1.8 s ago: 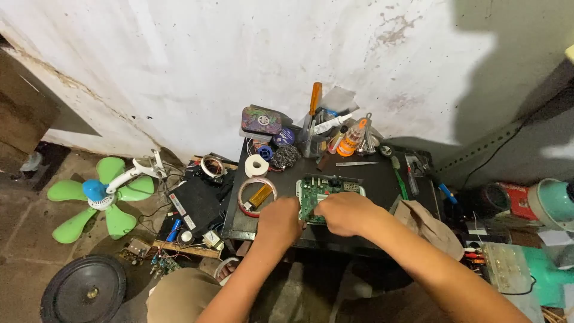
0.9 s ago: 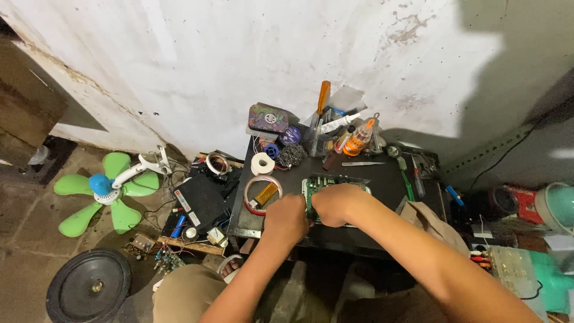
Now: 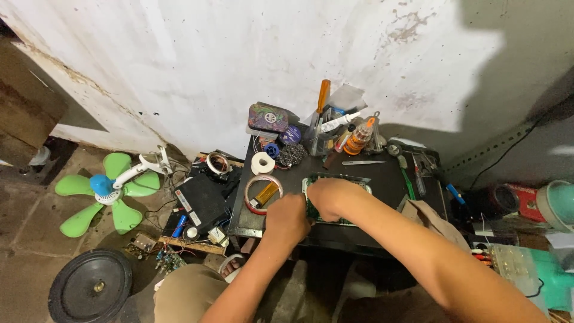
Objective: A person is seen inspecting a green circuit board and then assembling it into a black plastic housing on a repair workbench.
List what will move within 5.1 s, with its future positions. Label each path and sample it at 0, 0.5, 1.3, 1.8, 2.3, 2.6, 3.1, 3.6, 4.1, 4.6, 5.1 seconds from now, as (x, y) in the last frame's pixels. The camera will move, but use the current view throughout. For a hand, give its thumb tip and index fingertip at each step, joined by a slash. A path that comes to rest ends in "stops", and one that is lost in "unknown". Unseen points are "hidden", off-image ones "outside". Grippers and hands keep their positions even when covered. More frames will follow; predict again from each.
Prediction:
right hand: (329, 209)/(334, 216) (325, 201)/(326, 207) (328, 206)/(332, 213) (325, 204)/(328, 209) (323, 202)/(328, 208) (322, 201)/(327, 208) (322, 207)/(326, 211) stops

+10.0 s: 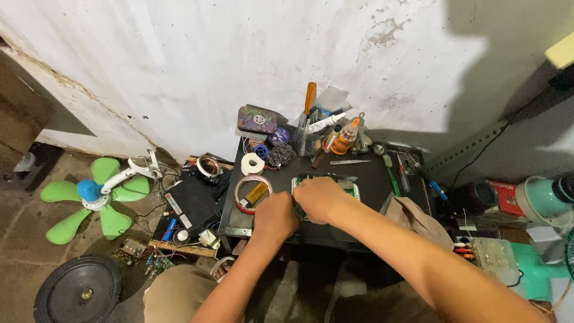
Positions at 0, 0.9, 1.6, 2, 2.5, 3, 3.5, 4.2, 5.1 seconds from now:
right hand: (311, 202)/(315, 210) (309, 202)/(313, 210) (367, 207)/(369, 206) (367, 203)/(367, 209) (363, 200)/(363, 211) (365, 202)/(364, 209) (364, 200)/(364, 210) (362, 201)/(363, 206) (359, 208)/(356, 209)

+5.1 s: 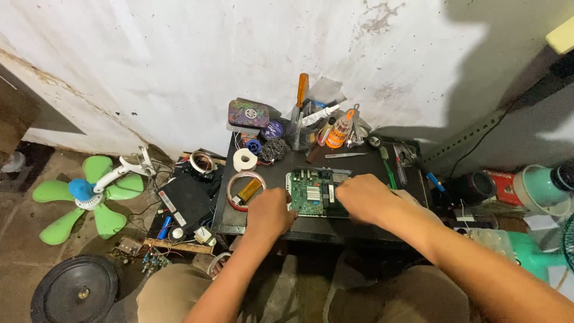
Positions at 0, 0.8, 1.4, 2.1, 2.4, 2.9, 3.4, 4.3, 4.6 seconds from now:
green circuit board in white plastic casing: (321, 193) (321, 194) (325, 194) (324, 193) (326, 194) (339, 190) (354, 198) (356, 202) (348, 200)
small screwdriver with yellow handle: hidden (379, 184) (382, 199) (384, 201) (384, 201) hidden hidden hidden hidden
left hand: (292, 213)/(288, 203) (292, 215)/(288, 204) (299, 207)/(286, 181) (296, 189)/(291, 178) (298, 190)/(296, 175) (302, 179)/(304, 177) (297, 175)/(310, 188) (301, 180)/(311, 191) (311, 187)/(306, 191)
right hand: (354, 202)/(351, 203) (375, 187)/(372, 182) (365, 199)/(363, 191) (357, 189)/(356, 189) (355, 188)/(357, 188) (373, 181)/(375, 175) (380, 183)/(370, 175) (383, 186)/(378, 169) (382, 187)/(385, 167)

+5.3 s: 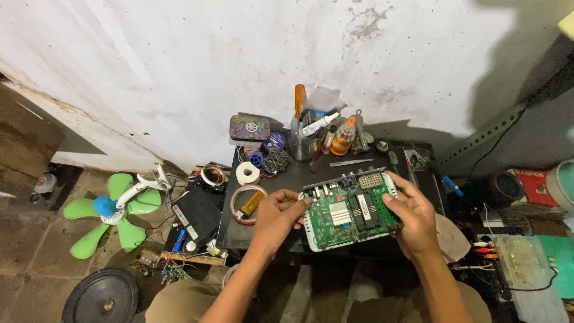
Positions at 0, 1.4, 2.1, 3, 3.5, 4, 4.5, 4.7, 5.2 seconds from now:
green circuit board in white plastic casing: (349, 211) (350, 211) (350, 210) (350, 210) (352, 210) (351, 210) (351, 209) (357, 213) (368, 233)
left hand: (309, 201)/(305, 202) (309, 202)/(305, 203) (310, 201)/(306, 204) (310, 200)/(305, 203) (309, 199)/(306, 203) (309, 200)/(305, 201) (306, 196)/(307, 201) (305, 196)/(312, 202) (325, 234)/(323, 229)
right hand: (385, 198)/(389, 173) (384, 197)/(387, 173) (387, 198)/(391, 174) (386, 198)/(389, 175) (386, 197)/(389, 174) (386, 198)/(391, 174) (386, 198)/(390, 175) (389, 195)/(386, 174) (388, 202)/(374, 182)

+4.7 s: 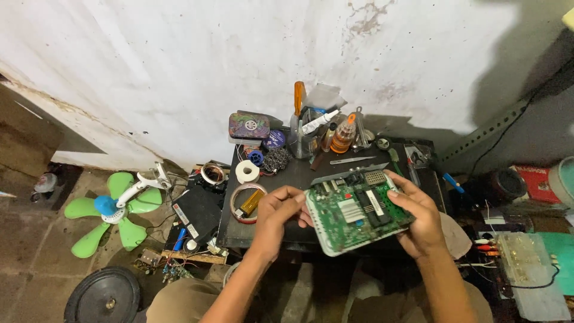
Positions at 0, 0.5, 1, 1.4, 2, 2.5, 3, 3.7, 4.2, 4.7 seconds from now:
green circuit board in white plastic casing: (357, 211) (368, 231) (366, 238) (362, 237) (371, 224) (346, 209) (350, 210) stops
left hand: (304, 194)/(311, 200) (324, 232)/(322, 227) (327, 243)/(319, 235) (326, 243)/(317, 235) (313, 223)/(323, 218) (319, 208)/(324, 204) (324, 211)/(331, 194) (318, 207)/(325, 206) (318, 208)/(325, 209) (316, 206)/(321, 213)
right hand: (389, 192)/(386, 171) (388, 200)/(374, 180) (379, 206)/(363, 186) (375, 205)/(355, 190) (400, 192)/(387, 173) (388, 190)/(387, 170) (378, 189)/(391, 163) stops

